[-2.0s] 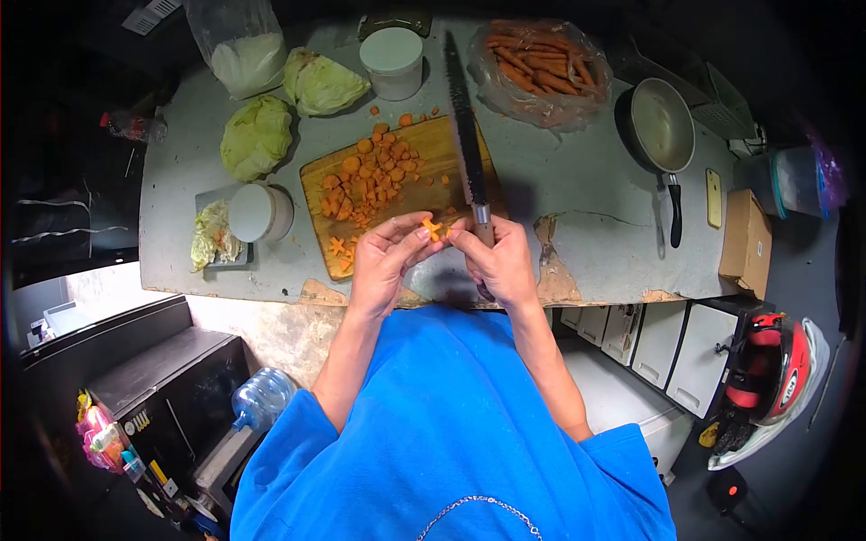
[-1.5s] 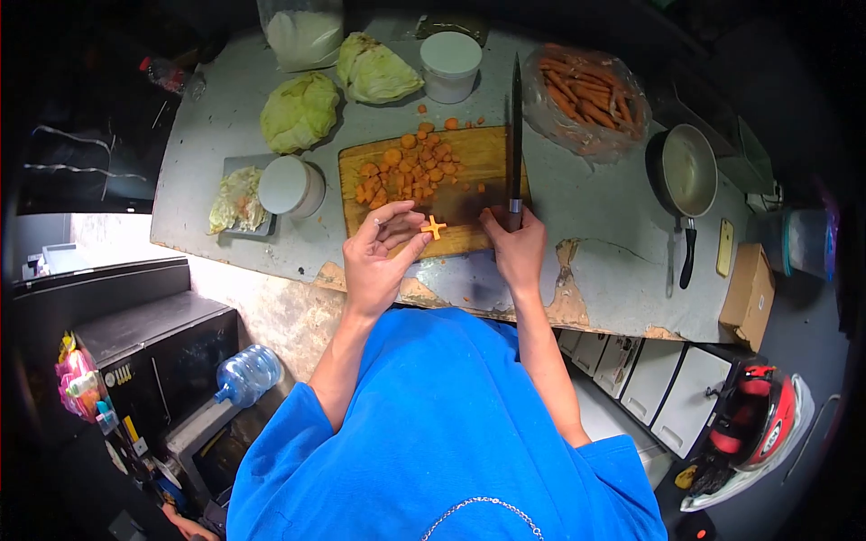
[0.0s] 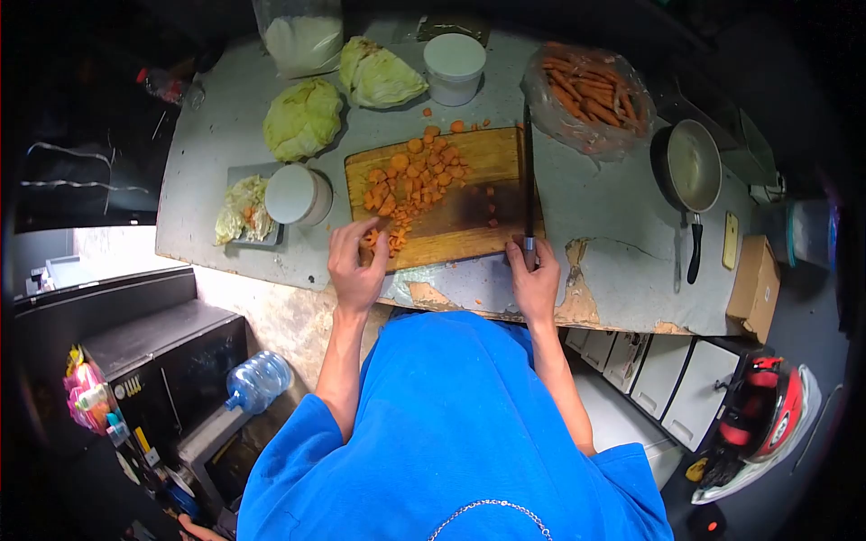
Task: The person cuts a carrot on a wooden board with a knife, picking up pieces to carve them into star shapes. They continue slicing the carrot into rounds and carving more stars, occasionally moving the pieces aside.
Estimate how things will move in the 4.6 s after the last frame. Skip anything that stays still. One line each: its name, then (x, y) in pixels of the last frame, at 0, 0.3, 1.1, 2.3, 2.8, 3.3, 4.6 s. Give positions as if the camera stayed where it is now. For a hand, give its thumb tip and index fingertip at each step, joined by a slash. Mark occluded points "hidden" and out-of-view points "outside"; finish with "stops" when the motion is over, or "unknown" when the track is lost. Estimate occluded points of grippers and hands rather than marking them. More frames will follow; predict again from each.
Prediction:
large kitchen knife: (528, 203) (524, 212) (525, 192) (525, 229) (580, 238) (565, 234) (570, 180)
thick round carrot slice: hidden hidden hidden (422, 180) (451, 183) (475, 187) (498, 195)
left hand: (384, 235)/(374, 219) (449, 203)/(442, 180) (402, 203)/(395, 192) (431, 197)/(432, 171) (498, 217)/(502, 198) (486, 201)/(484, 184) (422, 135)/(415, 132)
right hand: (512, 244)/(516, 240) (521, 264)/(522, 260) (535, 249)/(542, 227) (539, 281)/(540, 278) (584, 284)/(575, 288) (573, 283)/(567, 289) (558, 179)/(561, 160)

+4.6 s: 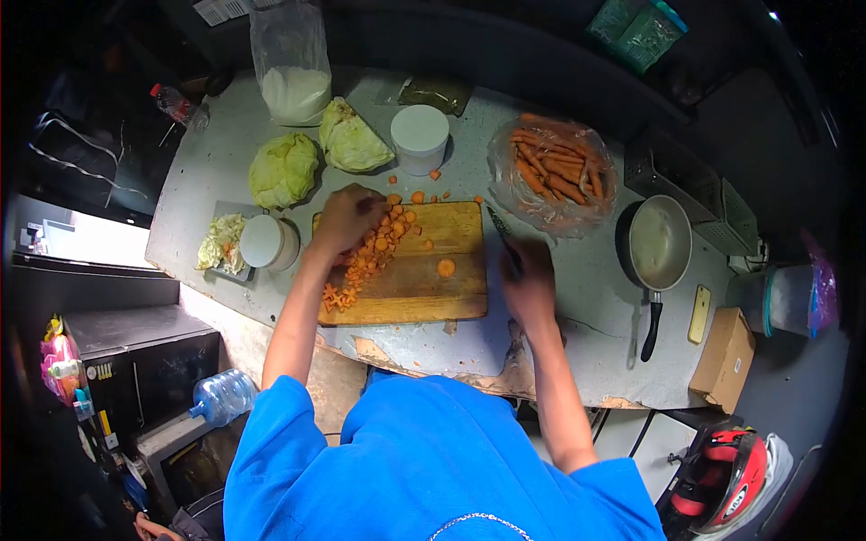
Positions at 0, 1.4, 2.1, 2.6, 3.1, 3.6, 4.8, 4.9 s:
large kitchen knife: (516, 260) (533, 274) stops
left hand: (380, 205)/(375, 200) (374, 221)/(374, 209) (373, 197)/(371, 188) (388, 183)/(389, 184) (361, 221)/(360, 212) (376, 201)/(380, 197) (346, 204)/(347, 196) (345, 220)/(346, 212)
right hand: (503, 258)/(509, 239) (387, 210)/(393, 203) (424, 177)/(433, 177) (432, 207)/(436, 202) (424, 193)/(429, 188) (440, 181)/(442, 175) (403, 200)/(408, 195) (387, 221)/(390, 217)

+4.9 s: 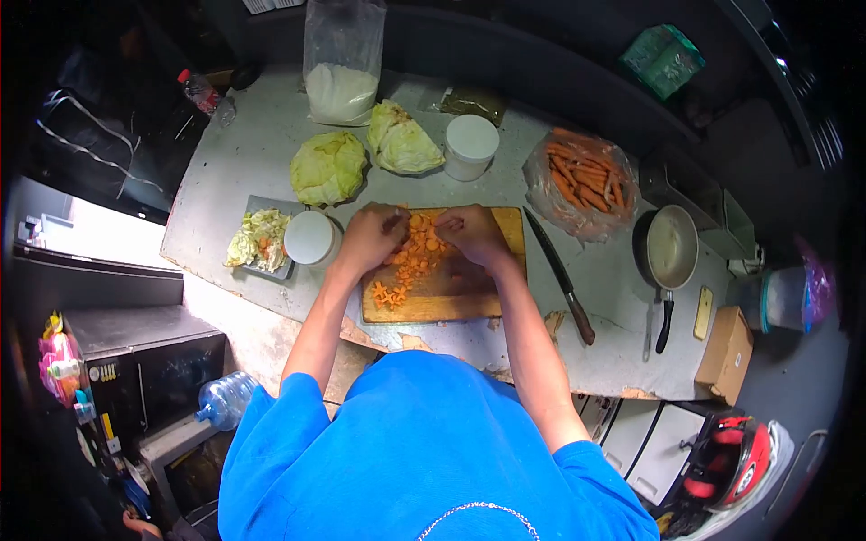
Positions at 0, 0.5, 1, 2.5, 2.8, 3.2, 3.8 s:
left hand: (404, 219)/(403, 212) (418, 227)/(418, 211) (403, 200)/(402, 197) (433, 279)/(412, 222) (439, 283)/(439, 227) (432, 266)/(447, 225) (448, 308)/(452, 295)
right hand: (443, 222)/(444, 218) (439, 225)/(438, 217) (507, 245)/(507, 237) (520, 285)/(519, 277) (508, 277)/(515, 261) (479, 295)/(501, 277) (555, 315)/(573, 299)

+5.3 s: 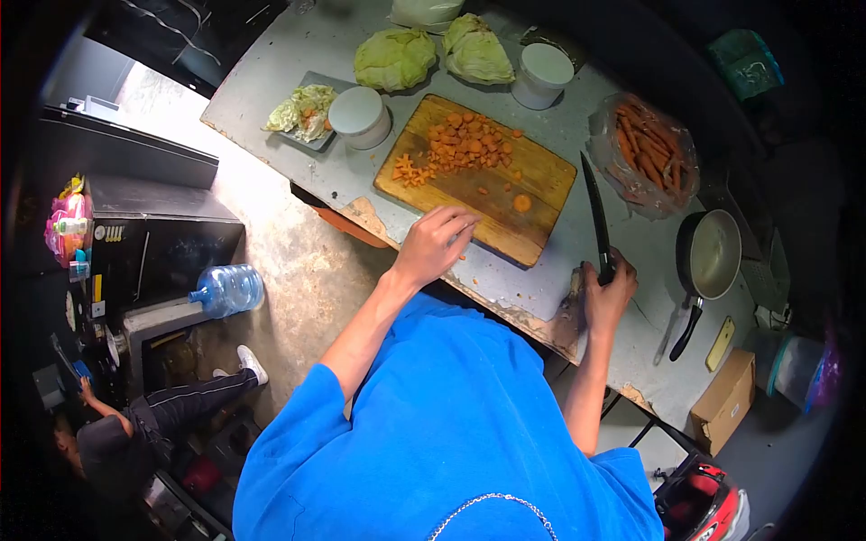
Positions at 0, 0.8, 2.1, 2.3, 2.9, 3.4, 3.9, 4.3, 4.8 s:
large kitchen knife: (601, 230) (570, 243) (542, 279) (534, 276) (526, 283) (522, 283) stops
thick round carrot slice: (522, 203) hidden (507, 218) (502, 210) stops
left hand: (471, 232)/(477, 221) (518, 217)/(521, 205) (502, 216)/(507, 196) (501, 225)/(503, 198) (497, 220)/(503, 195) stops
right hand: (592, 267)/(607, 253) (565, 280)/(571, 269) (545, 321)/(550, 291) (537, 325)/(539, 291) (526, 333)/(531, 301) (519, 332)/(525, 305) (514, 336)/(521, 306) stops

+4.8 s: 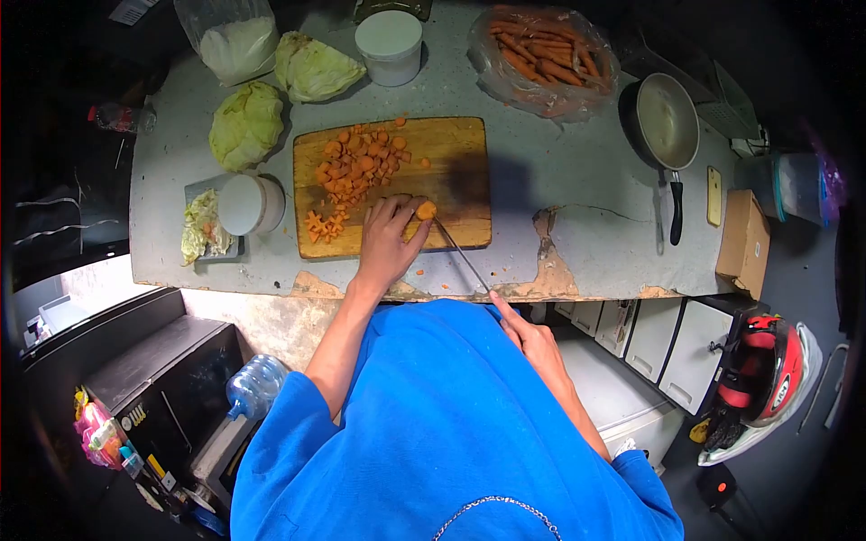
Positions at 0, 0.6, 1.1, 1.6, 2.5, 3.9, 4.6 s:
large kitchen knife: (480, 280) (482, 282) (483, 281) (481, 283) (480, 280) (490, 276) (503, 275)
right hand: (503, 326)/(498, 294) (508, 330)/(498, 295) (509, 337)/(499, 294) (509, 337)/(498, 295) (497, 325)/(494, 294) (520, 318)/(503, 285) (535, 312)/(515, 281)

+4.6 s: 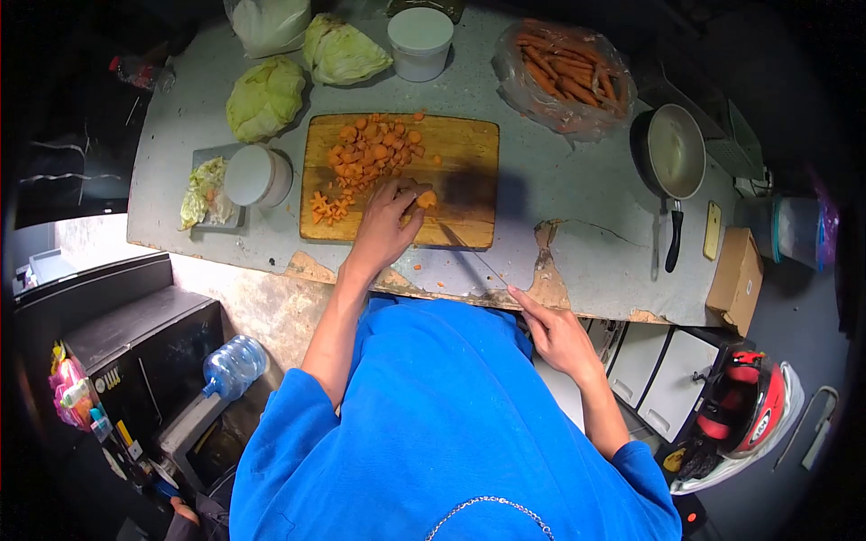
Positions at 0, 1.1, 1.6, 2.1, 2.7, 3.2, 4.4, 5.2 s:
large kitchen knife: (501, 279) (482, 282) (483, 278) (482, 277) (482, 278) (482, 276) (495, 266) (489, 276)
right hand: (528, 319)/(512, 285) (502, 326)/(494, 293) (501, 323)/(496, 292) (499, 321)/(493, 289) (500, 321)/(495, 288) (501, 323)/(496, 287) (523, 306)/(507, 275) (516, 320)/(503, 285)

